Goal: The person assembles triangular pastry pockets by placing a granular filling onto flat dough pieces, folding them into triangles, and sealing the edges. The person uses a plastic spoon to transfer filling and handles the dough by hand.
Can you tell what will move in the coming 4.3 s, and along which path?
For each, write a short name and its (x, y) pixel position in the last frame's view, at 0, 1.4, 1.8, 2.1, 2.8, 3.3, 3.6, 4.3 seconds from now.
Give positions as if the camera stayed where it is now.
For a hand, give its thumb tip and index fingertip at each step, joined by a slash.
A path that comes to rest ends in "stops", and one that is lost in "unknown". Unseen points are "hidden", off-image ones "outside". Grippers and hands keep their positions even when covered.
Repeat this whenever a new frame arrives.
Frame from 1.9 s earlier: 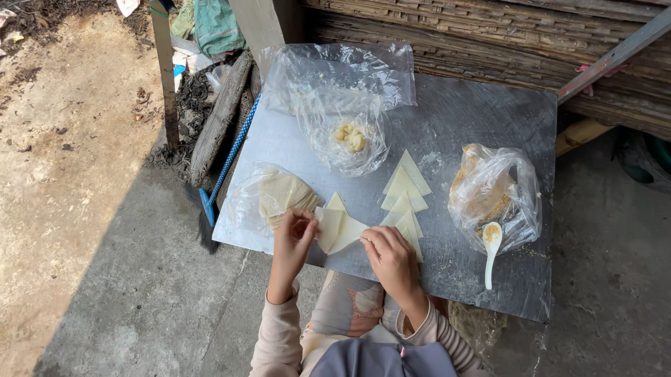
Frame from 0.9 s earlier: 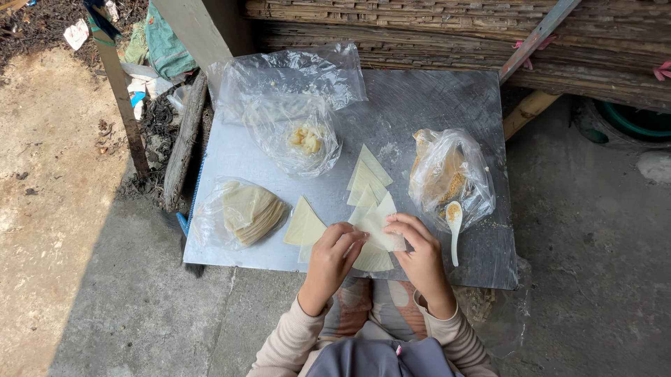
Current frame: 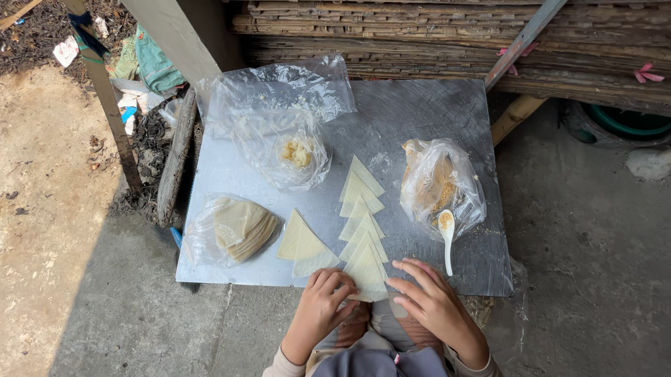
left hand: (354, 304)/(352, 294) (358, 203)/(356, 194) (355, 194)/(354, 189) (368, 217)/(366, 210) (357, 212)/(359, 202) (363, 250)/(358, 238) (360, 249)/(359, 244) (354, 246)/(346, 225)
right hand: (396, 301)/(391, 280) (490, 257)/(489, 250) (490, 255)/(488, 250) (488, 256)/(487, 251) (488, 256)/(487, 250) (489, 256)/(487, 250) (488, 255)/(487, 250) (520, 245)/(520, 238)

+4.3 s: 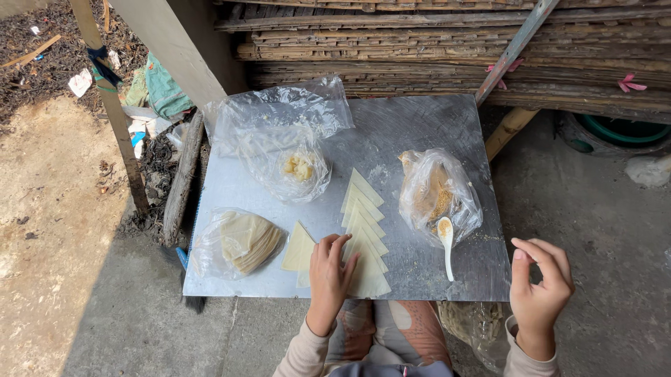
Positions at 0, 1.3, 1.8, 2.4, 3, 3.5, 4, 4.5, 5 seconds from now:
left hand: (356, 254)/(348, 234) (305, 181)/(299, 184) (308, 183)/(301, 185) (306, 225)/(294, 211) (370, 270)/(347, 237) stops
right hand: (518, 248)/(517, 241) (314, 174)/(311, 167) (315, 178)/(314, 175) (381, 228)/(353, 225) (389, 266)/(366, 241) (399, 263)/(362, 246) (401, 238)/(365, 218) (395, 249)/(355, 234) (393, 233)/(352, 220)

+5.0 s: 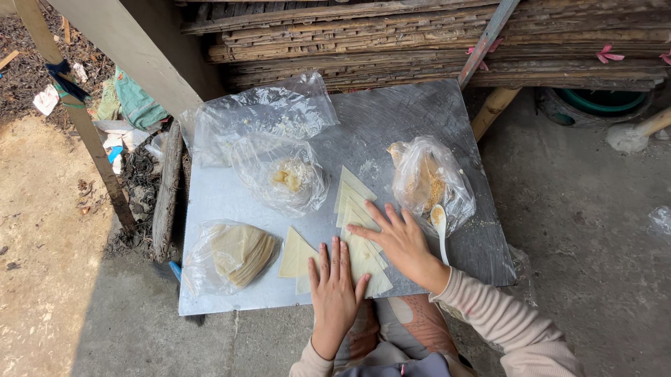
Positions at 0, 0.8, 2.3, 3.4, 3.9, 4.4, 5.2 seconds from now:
triangular pastry wrapper: hidden (357, 212) (357, 212) (355, 212) (362, 201) (361, 202) (325, 247)
left hand: (368, 273)/(341, 243) (368, 273)/(341, 244) (348, 246)/(341, 229) (349, 247)/(340, 227) (349, 248)/(340, 229) (349, 250)/(333, 213) (297, 245)/(293, 221)
right hand: (388, 231)/(345, 223) (391, 223)/(358, 198) (377, 224)/(345, 205) (376, 219)/(343, 201) (380, 194)/(370, 167) (371, 199)/(371, 171) (327, 237)/(331, 224)

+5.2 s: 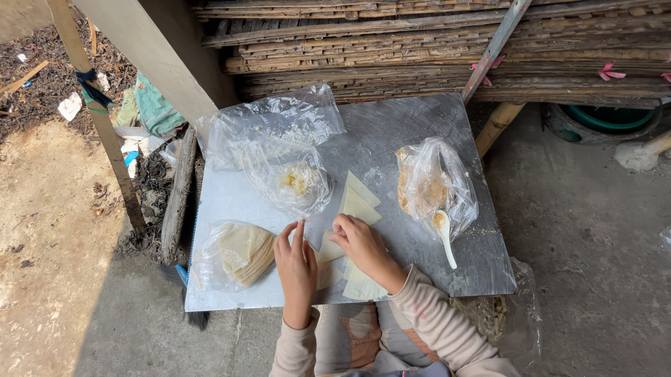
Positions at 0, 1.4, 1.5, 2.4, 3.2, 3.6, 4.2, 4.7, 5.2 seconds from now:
white plastic spoon: (445, 234) (443, 218) (444, 220) (390, 286) (382, 290) (384, 289) (458, 247) (447, 217) (447, 217)
triangular pastry wrapper: (331, 247) (319, 236) stops
left hand: (304, 243)/(301, 220) (318, 251)/(314, 236) (314, 251)/(313, 236) (336, 278)/(329, 253) (341, 305)/(342, 293) (343, 310)/(339, 294) (350, 301)/(345, 296) (352, 303)/(344, 286) (365, 314)/(362, 299)
right hand: (333, 237)/(337, 225) (453, 225)/(446, 214) (458, 222)/(450, 214) (422, 297)/(408, 294) (409, 317)/(399, 305) (410, 312)/(399, 301) (487, 277)/(475, 266) (430, 272)/(440, 254) (386, 308)/(389, 300)

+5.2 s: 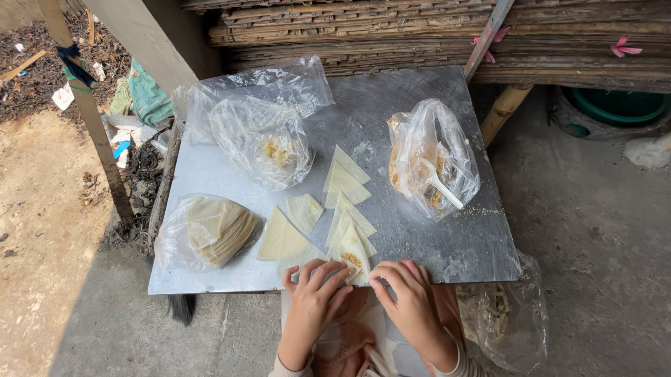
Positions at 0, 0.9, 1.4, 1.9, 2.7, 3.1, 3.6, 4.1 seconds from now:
triangular pastry wrapper: (350, 263) (348, 257) (347, 257) (349, 254) (351, 247) (352, 243) (353, 238) (352, 232)
left hand: (350, 289)/(347, 272) (338, 259)/(336, 255) (346, 267)/(347, 260) (344, 251)/(346, 247) (348, 255)/(348, 252) (347, 251)/(349, 244) (342, 246)/(347, 240) (347, 241)/(348, 233)
right hand: (372, 282)/(375, 273) (354, 261)/(355, 256) (354, 266)/(354, 257) (352, 264)/(354, 252) (358, 256)/(355, 244) (359, 250)/(356, 239) (356, 240)/(358, 233) (355, 237)/(355, 222)

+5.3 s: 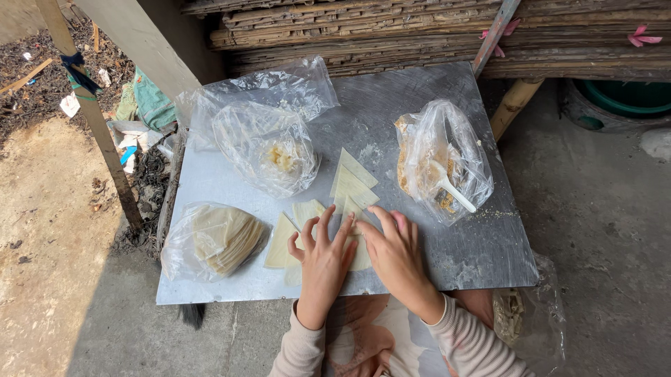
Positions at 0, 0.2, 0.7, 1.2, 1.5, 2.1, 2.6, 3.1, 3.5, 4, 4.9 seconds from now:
white plastic spoon: (449, 185) (449, 185) (449, 185) (449, 185) (449, 185) (460, 174) (461, 167) (466, 222) (406, 270) (410, 264) (457, 182)
triangular pastry wrapper: (354, 226) (353, 224) (545, 245) hidden hidden hidden hidden hidden hidden hidden hidden
triangular pastry wrapper: (360, 252) (360, 252) (360, 252) (360, 252) (360, 252) (359, 242) (366, 240) (385, 259) (383, 263) stops
left hand: (353, 243)/(350, 216) (355, 242)/(342, 211) (353, 242)/(354, 233) (347, 245)/(353, 230) (365, 263)/(366, 250) (366, 274)/(360, 265) (369, 264)/(369, 259) (382, 290)/(377, 275) (372, 292)/(370, 278) (366, 285)/(365, 275) (361, 295)/(360, 282)
right hand: (366, 238)/(360, 220) (367, 234)/(362, 212) (535, 250)/(552, 243) (525, 301)/(548, 289) (565, 275)/(576, 263) (482, 186)/(482, 177) (490, 175)/(483, 169) (511, 239)/(503, 233) (443, 284)/(439, 275) (447, 284)/(445, 275) (453, 239)/(461, 221)

